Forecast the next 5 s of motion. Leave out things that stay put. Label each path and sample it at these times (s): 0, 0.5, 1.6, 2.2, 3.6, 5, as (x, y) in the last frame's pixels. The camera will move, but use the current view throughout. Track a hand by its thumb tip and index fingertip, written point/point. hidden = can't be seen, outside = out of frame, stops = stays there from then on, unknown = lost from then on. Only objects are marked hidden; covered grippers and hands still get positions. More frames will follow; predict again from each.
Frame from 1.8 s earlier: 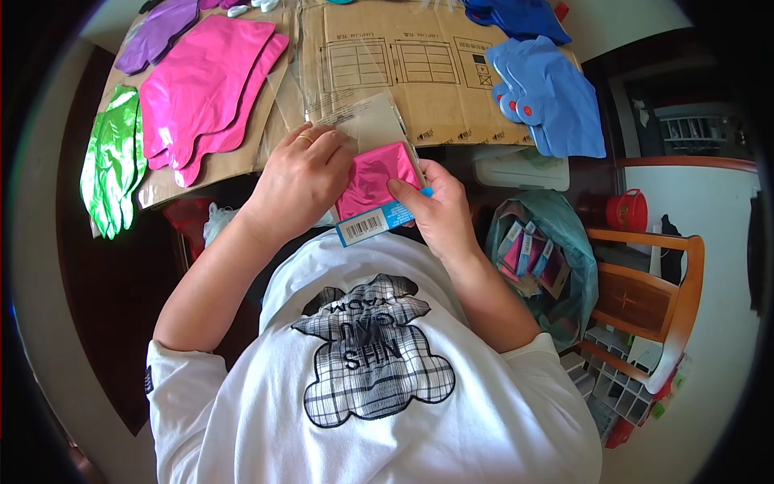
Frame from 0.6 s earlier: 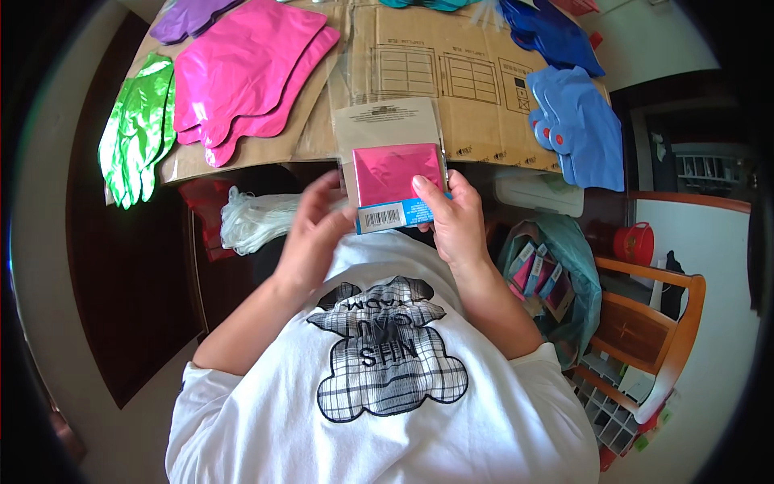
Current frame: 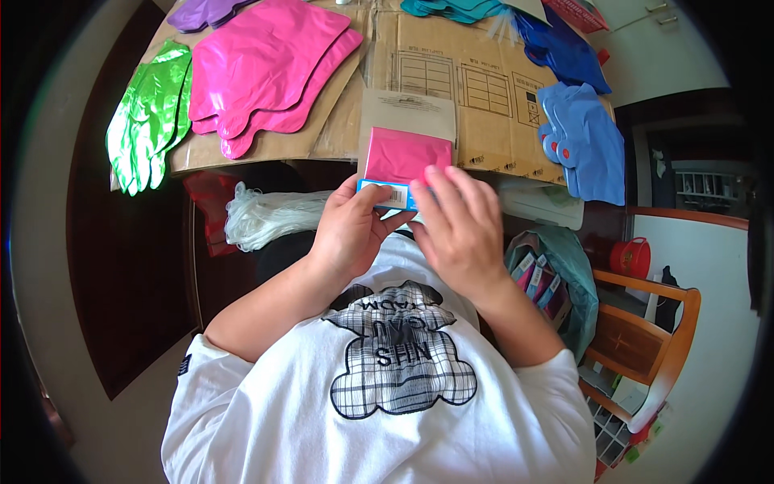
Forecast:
cardboard backing card with folded pink balloons and blue label: (406, 155) (410, 142) (399, 128) (397, 121) (377, 124) (376, 116)
clear plastic packaging bag: (409, 121) (408, 120) (396, 122) (398, 118) (375, 121) (377, 115)
left hand: (382, 182)/(391, 176) (369, 154)/(400, 158) (377, 172)/(398, 163) (357, 157)/(377, 160) (381, 170)/(386, 158) (361, 162)/(383, 161)
right hand: (425, 215)/(430, 178) (445, 185)/(431, 166) (430, 172)/(420, 149) (420, 171)/(411, 144) (413, 178)/(403, 151) (417, 163)/(406, 141)

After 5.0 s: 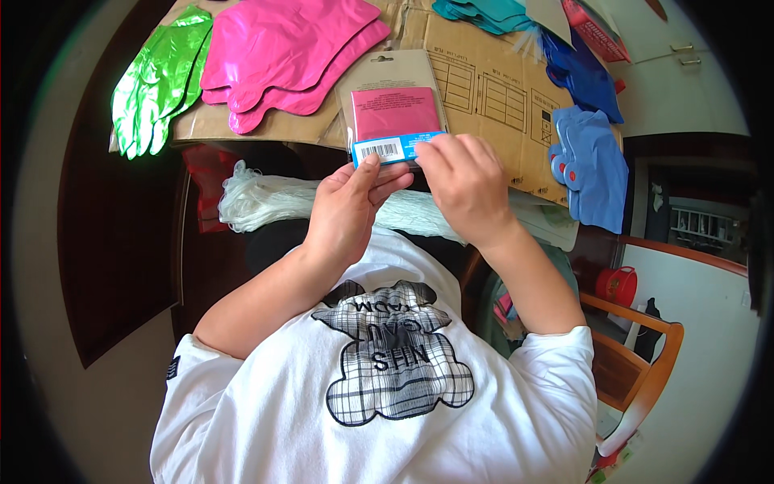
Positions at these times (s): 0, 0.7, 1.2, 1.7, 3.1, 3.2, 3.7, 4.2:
cardboard backing card with folded pink balloons and blue label: (393, 113) (428, 152) (416, 166) (419, 172) (434, 143) (438, 139) (410, 148) (422, 141)
clear plastic packaging bag: (393, 111) (428, 152) (417, 163) (419, 166) (434, 143) (438, 139) (410, 149) (422, 142)
left hand: (371, 156)/(393, 158) (390, 201)/(407, 205) (379, 95)/(366, 92) (420, 96)/(421, 108) (395, 108)/(413, 95) (403, 115)/(419, 100) (397, 182)/(394, 141) (390, 200)/(394, 161)
right hand: (427, 165)/(420, 142) (457, 208)/(445, 195) (452, 215)/(444, 211) (460, 218)/(451, 208) (447, 205)/(447, 196) (447, 203)/(445, 197) (460, 204)/(441, 198) (468, 197)/(449, 189)

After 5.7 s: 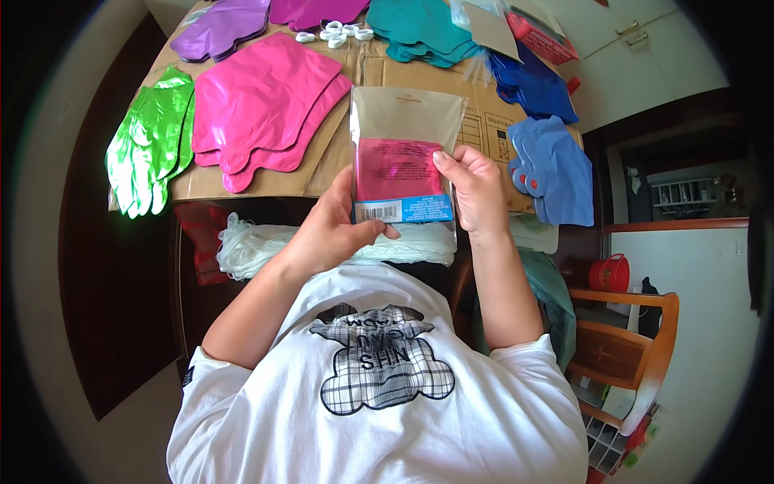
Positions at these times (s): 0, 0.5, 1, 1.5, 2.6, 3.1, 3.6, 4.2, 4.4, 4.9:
cardboard backing card with folded pink balloons and blue label: (403, 159) (401, 152) (393, 150) (394, 168) (399, 135) (399, 137) (409, 139) (403, 144) stops
clear plastic packaging bag: (403, 160) (401, 153) (393, 151) (394, 170) (401, 139) (400, 141) (410, 143) (405, 147) stops
thin clear plastic straw: hidden hidden hidden hidden (469, 53) (493, 97) (454, 204) (444, 157) (438, 140) (434, 133)
left hand: (383, 225)/(379, 165) (381, 206)/(375, 167) (376, 208)/(372, 181) (375, 224)/(376, 201) (392, 184)/(394, 171) (392, 184)/(398, 174) (407, 180)/(416, 171) (410, 187)/(415, 179) stops
right hand: (438, 152)/(435, 156) (432, 187)/(428, 191) (428, 204)/(423, 178) (425, 219)/(417, 203) (462, 73)/(480, 75) (496, 130)/(504, 134) (479, 234)/(481, 227) (456, 207)/(458, 201) (449, 183)/(453, 185) (445, 177)/(446, 172)

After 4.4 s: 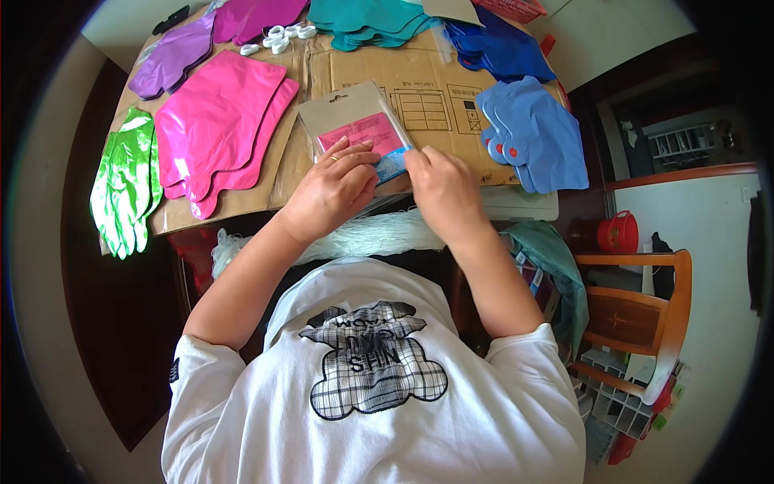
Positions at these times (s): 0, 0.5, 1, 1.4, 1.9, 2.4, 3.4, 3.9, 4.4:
cardboard backing card with folded pink balloons and blue label: (356, 136) (354, 133) (370, 138) (370, 137) (371, 137) (370, 139) (369, 143) (362, 140) (365, 159)
clear plastic packaging bag: (358, 139) (355, 137) (371, 142) (371, 142) (372, 142) (371, 144) (369, 143) (362, 140) (365, 159)
left hand: (370, 182)/(371, 172) (372, 183)/(374, 172) (366, 189)/(384, 176) (364, 184)/(383, 176) (355, 187)/(383, 175) (351, 185)/(384, 174) (338, 199)/(335, 193) (346, 205)/(373, 155) (353, 217)/(385, 188)
right hand: (415, 169)/(419, 170) (410, 163)/(410, 157) (428, 207)/(433, 189) (426, 192)/(430, 187) (399, 316)/(403, 312) (364, 310)/(363, 305) (416, 194)/(417, 183) (403, 163)/(423, 169) (409, 200)/(431, 199)

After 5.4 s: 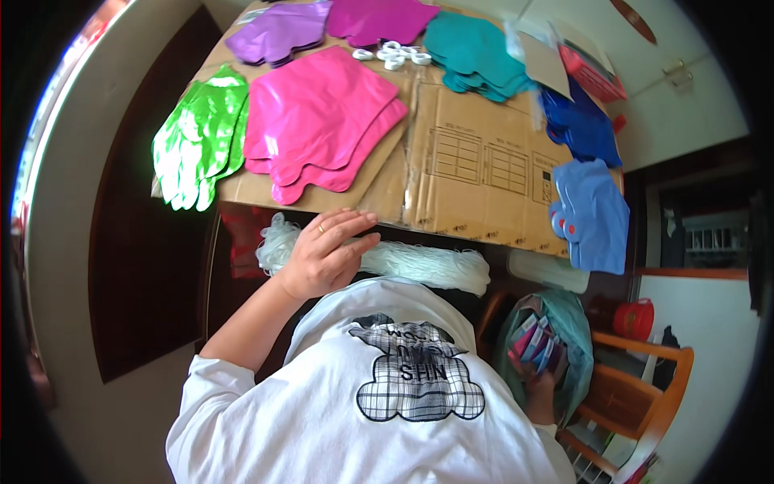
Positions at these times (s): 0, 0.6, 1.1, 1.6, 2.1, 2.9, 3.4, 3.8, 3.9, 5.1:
pink foil balloon: (314, 113) (319, 104) (314, 101) (436, 55) (481, 150) (456, 144) stops
green foil balloon: (197, 136) (197, 136) (197, 136) (197, 136) (198, 132) (200, 136) (197, 138) (199, 140) (202, 142) (207, 111)
left hand: (353, 244)/(374, 234) (319, 131)/(309, 124) (316, 104)/(309, 94) (323, 149)/(314, 128) (221, 134)/(211, 133) (221, 139)/(214, 132) (210, 117)/(205, 118) (207, 108)/(205, 108) (172, 127)/(171, 126) (183, 173)/(151, 160)
right hand: (548, 370)/(542, 370) (513, 261)/(515, 260) (331, 84)/(337, 96) (498, 35)/(486, 32) (520, 178)/(522, 192) (413, 140)/(433, 142) (311, 132)/(330, 129) (224, 131)/(230, 114) (220, 132)/(232, 117) (232, 72)/(225, 78)

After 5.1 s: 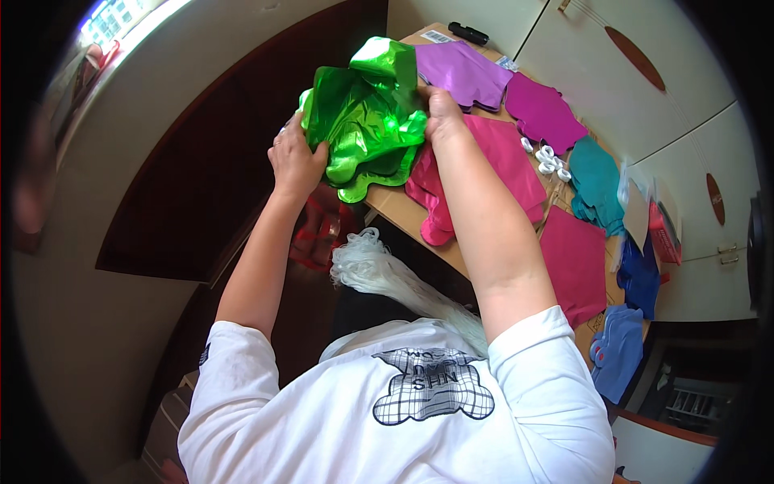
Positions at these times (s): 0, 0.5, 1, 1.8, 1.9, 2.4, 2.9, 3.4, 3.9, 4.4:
green foil balloon: (377, 103) (628, 147) (579, 268) (570, 243) stops
light purple foil balloon: (461, 74) (461, 74) (461, 74) (463, 72) (459, 70) (605, 88) (595, 273) (584, 258) stops
left hand: (321, 142)/(297, 107) (312, 147)/(340, 118) (298, 125)/(313, 77) (413, 82)/(419, 71) (418, 75)/(421, 68) (431, 84)/(429, 75) (427, 74)/(428, 65) (449, 68)/(449, 57) (497, 93)/(500, 86) (522, 106)/(523, 98)
right hand: (413, 83)/(402, 82) (661, 156)/(648, 137) (558, 278)/(564, 280) (439, 87)/(454, 86) (439, 84)/(449, 85) (640, 100)/(631, 92) (563, 287)/(564, 291) (587, 193)/(595, 207) (519, 110)/(529, 117) (526, 109)/(526, 111)

